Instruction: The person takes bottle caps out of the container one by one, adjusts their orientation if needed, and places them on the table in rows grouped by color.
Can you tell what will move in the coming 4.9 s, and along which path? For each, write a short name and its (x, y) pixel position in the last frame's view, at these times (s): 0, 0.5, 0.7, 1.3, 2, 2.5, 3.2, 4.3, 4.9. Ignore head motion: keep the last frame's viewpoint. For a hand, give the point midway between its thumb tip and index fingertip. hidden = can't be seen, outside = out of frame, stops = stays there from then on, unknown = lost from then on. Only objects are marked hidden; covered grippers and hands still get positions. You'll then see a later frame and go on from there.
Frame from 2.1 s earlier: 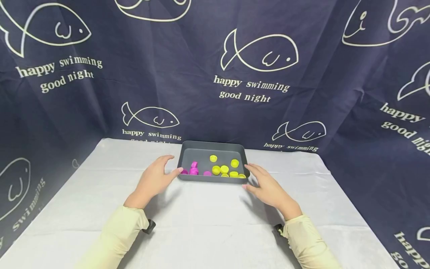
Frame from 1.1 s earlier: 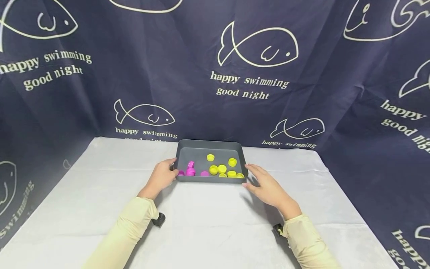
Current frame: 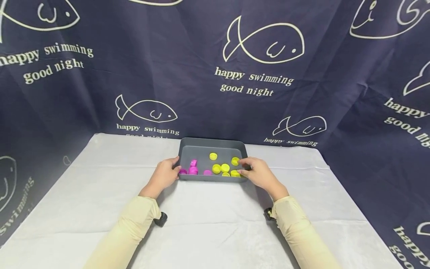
yellow bottle cap: (234, 173) (234, 173) (234, 172) (237, 169) (247, 179) (252, 195) stops
right hand: (242, 168) (239, 173) (239, 173) (240, 170) (251, 179) (255, 195) (258, 198) (259, 188) (259, 186)

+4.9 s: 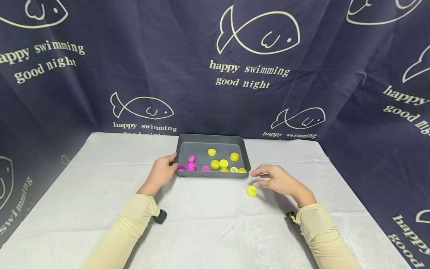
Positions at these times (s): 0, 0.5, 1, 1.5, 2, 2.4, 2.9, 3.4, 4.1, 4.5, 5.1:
yellow bottle cap: (234, 157) (234, 157) (234, 157) (234, 157) (234, 157) (234, 157) (235, 157) (235, 158) (239, 154) (212, 169) (212, 169)
right hand: (257, 181) (256, 177) (251, 163) (244, 156) (242, 154) (240, 156) (239, 158) (238, 160) (242, 154) (243, 156) (234, 164)

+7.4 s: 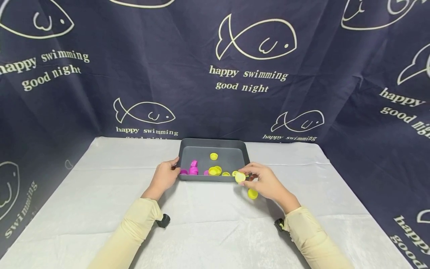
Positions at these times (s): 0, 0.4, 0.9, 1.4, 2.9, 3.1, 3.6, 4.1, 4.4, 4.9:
yellow bottle cap: (240, 177) (241, 188) (242, 192) stops
right hand: (243, 179) (244, 190) (244, 194) (245, 193) (246, 187) (248, 183) (240, 172) (225, 167) (221, 171) (220, 173)

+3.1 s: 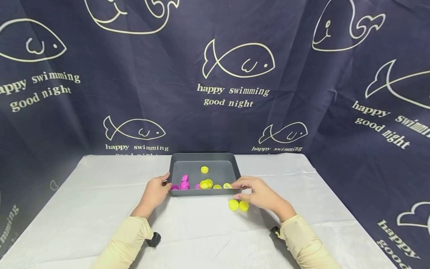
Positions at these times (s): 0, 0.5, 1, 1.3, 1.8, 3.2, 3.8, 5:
yellow bottle cap: (204, 185) (204, 185) (204, 185) (204, 185) (204, 184) (216, 179) (218, 183) (220, 200)
right hand: (237, 193) (229, 182) (215, 179) (212, 182) (210, 185) (215, 178) (220, 185) (224, 205)

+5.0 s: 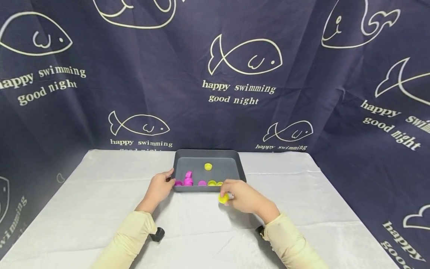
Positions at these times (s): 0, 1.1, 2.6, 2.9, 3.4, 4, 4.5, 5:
right hand: (228, 203) (232, 207) (237, 189) (243, 181) (242, 180) (235, 182) stops

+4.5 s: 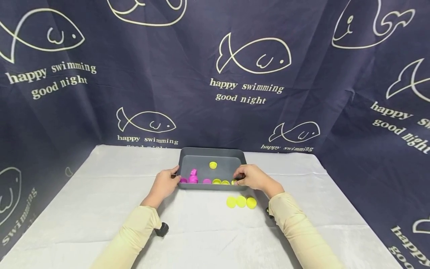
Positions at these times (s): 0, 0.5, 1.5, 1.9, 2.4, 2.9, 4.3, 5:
yellow bottle cap with white liner: (234, 182) (235, 183) (234, 181) (234, 179) (237, 175) (245, 184) (254, 213) (255, 215)
right hand: (238, 183) (238, 184) (239, 183) (238, 182) (240, 178) (248, 187) (260, 217) (259, 217)

